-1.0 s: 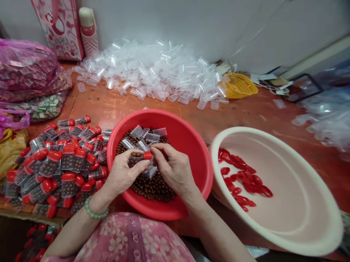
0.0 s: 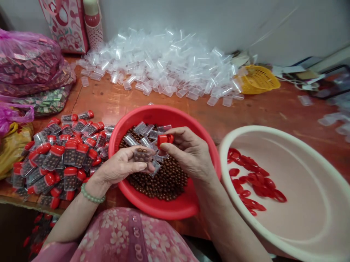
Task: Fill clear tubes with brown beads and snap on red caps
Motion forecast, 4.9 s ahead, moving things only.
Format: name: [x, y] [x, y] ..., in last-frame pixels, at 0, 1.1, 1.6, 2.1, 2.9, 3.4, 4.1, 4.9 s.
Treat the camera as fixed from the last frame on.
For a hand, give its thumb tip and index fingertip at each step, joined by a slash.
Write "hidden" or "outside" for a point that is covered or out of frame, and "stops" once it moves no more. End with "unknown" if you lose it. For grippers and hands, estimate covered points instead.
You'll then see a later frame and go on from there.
clear tube with brown beads: [143, 154] [142, 154] [143, 154] [143, 151] [146, 153] [148, 154] [142, 163] [143, 153]
red cap: [165, 140] [150, 147] [156, 147] [163, 141] [155, 142] [153, 141] [143, 152] [146, 138]
left hand: [150, 166]/[154, 154] [157, 163]/[154, 156] [153, 161]/[154, 154] [153, 158]/[151, 152] [151, 166]/[157, 151] [150, 167]/[160, 153] [141, 175]/[150, 167] [143, 166]/[154, 155]
right hand: [160, 146]/[163, 136] [151, 149]/[150, 145] [157, 148]/[157, 144] [164, 141]/[165, 138] [156, 139]/[158, 137] [154, 140]/[155, 137] [149, 159]/[144, 154] [148, 136]/[150, 134]

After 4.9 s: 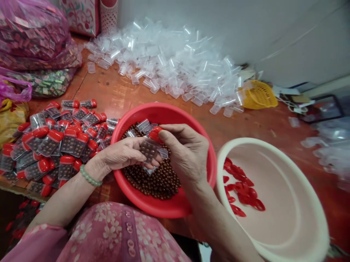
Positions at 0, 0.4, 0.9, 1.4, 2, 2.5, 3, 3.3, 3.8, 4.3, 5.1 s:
clear tube with brown beads: [149, 149] [148, 147] [146, 150] [147, 150] [145, 147] [144, 149] [142, 152] [140, 154] [140, 157] hidden hidden
red cap: [155, 134] [151, 137] [150, 141] [151, 144] [148, 142] [146, 143] [143, 143] [141, 144] hidden hidden hidden
left hand: [149, 162]/[160, 152] [156, 157]/[158, 154] [155, 155]/[156, 153] [151, 157]/[161, 150] [147, 154]/[155, 150] [149, 156]/[157, 152] [145, 130]/[160, 142] [139, 136]/[146, 144] [135, 134]/[152, 135] [95, 115]/[92, 113] [141, 145]/[139, 145]
right hand: [159, 132]/[160, 129] [152, 135]/[153, 134] [152, 142]/[150, 141] [152, 143]/[153, 145] [137, 158]/[144, 134] [138, 155]/[142, 136] [135, 155]/[138, 133] [134, 157]/[137, 134] [134, 158]/[134, 136] [157, 158]/[154, 154] [148, 144]/[152, 143]

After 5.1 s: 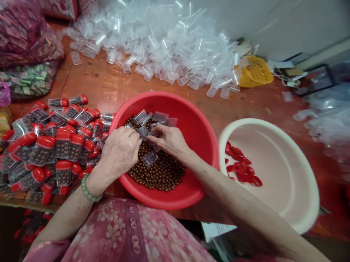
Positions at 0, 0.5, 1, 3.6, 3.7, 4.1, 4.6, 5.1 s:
clear tube with brown beads: hidden hidden [155, 159] [157, 149] [159, 150] [160, 150] [153, 141] [153, 146]
handful of red caps: hidden hidden hidden hidden [258, 169] [216, 143] [176, 138] [173, 150]
left hand: [141, 141]/[139, 141] [142, 142]/[139, 141] [152, 179]/[155, 161] [167, 158]/[166, 150] [168, 161]/[168, 154] [169, 160]/[170, 153] [162, 154]/[165, 148] [162, 157]/[165, 144]
right hand: [147, 138]/[151, 137] [156, 163]/[160, 165] [147, 161]/[149, 162] unknown

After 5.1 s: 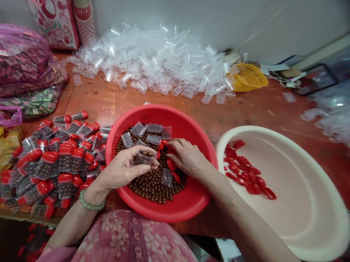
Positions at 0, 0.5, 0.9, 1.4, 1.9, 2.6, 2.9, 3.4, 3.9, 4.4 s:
clear tube with brown beads: [145, 158] [145, 161] [144, 160] [144, 161] [141, 157] [135, 154] [132, 153] [136, 156] [138, 162] [140, 156]
handful of red caps: [170, 160] [163, 168] stops
red cap: hidden hidden [148, 151] [156, 158] [161, 159] [146, 153] [145, 154] [154, 155] [149, 155] [152, 149]
left hand: [153, 168]/[155, 155] [150, 170]/[156, 155] [154, 167]/[158, 158] [155, 166]/[158, 160] [153, 165]/[154, 157] [149, 158]/[145, 150] [147, 157]/[145, 152] [150, 157]/[151, 159] [142, 143]/[146, 156] [152, 168]/[150, 158]
right hand: [169, 152]/[167, 145] [177, 142]/[171, 140] [155, 154]/[150, 152] [164, 157]/[155, 159] [171, 159]/[163, 161] [148, 166]/[142, 154] [147, 166]/[148, 157] [153, 155]/[158, 148] [145, 160]/[142, 144] [156, 146]/[150, 147]

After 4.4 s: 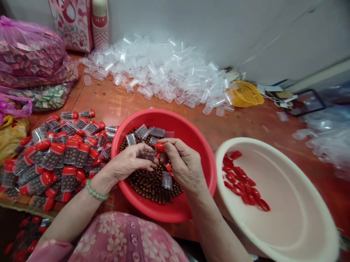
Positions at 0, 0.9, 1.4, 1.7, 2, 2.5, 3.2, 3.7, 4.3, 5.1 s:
red cap: [160, 147] [163, 147] [168, 143] [159, 145] [154, 145] [159, 142] [167, 146] [152, 143] [150, 145] [146, 143]
left hand: [158, 165]/[156, 156] [159, 163]/[159, 157] [159, 159]/[164, 151] [160, 158]/[165, 154] [159, 160]/[161, 158] [161, 157]/[155, 160] [156, 155]/[156, 156] [158, 156]/[156, 156] [153, 157]/[159, 150] [155, 152]/[151, 156]
right hand: [164, 144]/[157, 145] [163, 153]/[156, 141] [168, 147]/[166, 136] [160, 149]/[155, 140] [156, 148]/[151, 141] [160, 144]/[158, 136] [171, 149]/[165, 141] [155, 145]/[152, 138] [152, 146]/[152, 146] [140, 158]/[144, 138]

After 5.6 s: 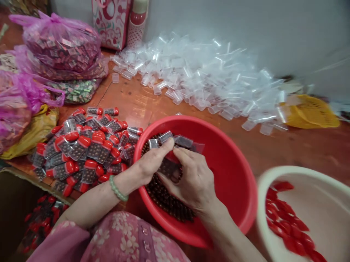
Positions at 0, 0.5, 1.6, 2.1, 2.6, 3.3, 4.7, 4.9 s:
clear tube with brown beads: [170, 167] [156, 160] hidden hidden hidden hidden hidden hidden
red cap: [170, 150] [161, 150] hidden hidden hidden hidden hidden hidden
clear tube with brown beads: hidden hidden [166, 163] [165, 171] [165, 169] hidden [181, 165] [178, 162]
left hand: [173, 141]/[182, 160] [159, 133]/[157, 159] [165, 154]/[163, 155] [167, 154]/[164, 156] [167, 155]/[165, 157] [168, 154]/[164, 158] [191, 177]/[191, 169] [187, 171]/[187, 164]
right hand: [159, 168]/[172, 149] [167, 166]/[173, 142] [166, 173]/[164, 164] [165, 180]/[161, 168] [168, 174]/[163, 168] [163, 192]/[149, 186] [190, 174]/[189, 154] [190, 177]/[189, 173]

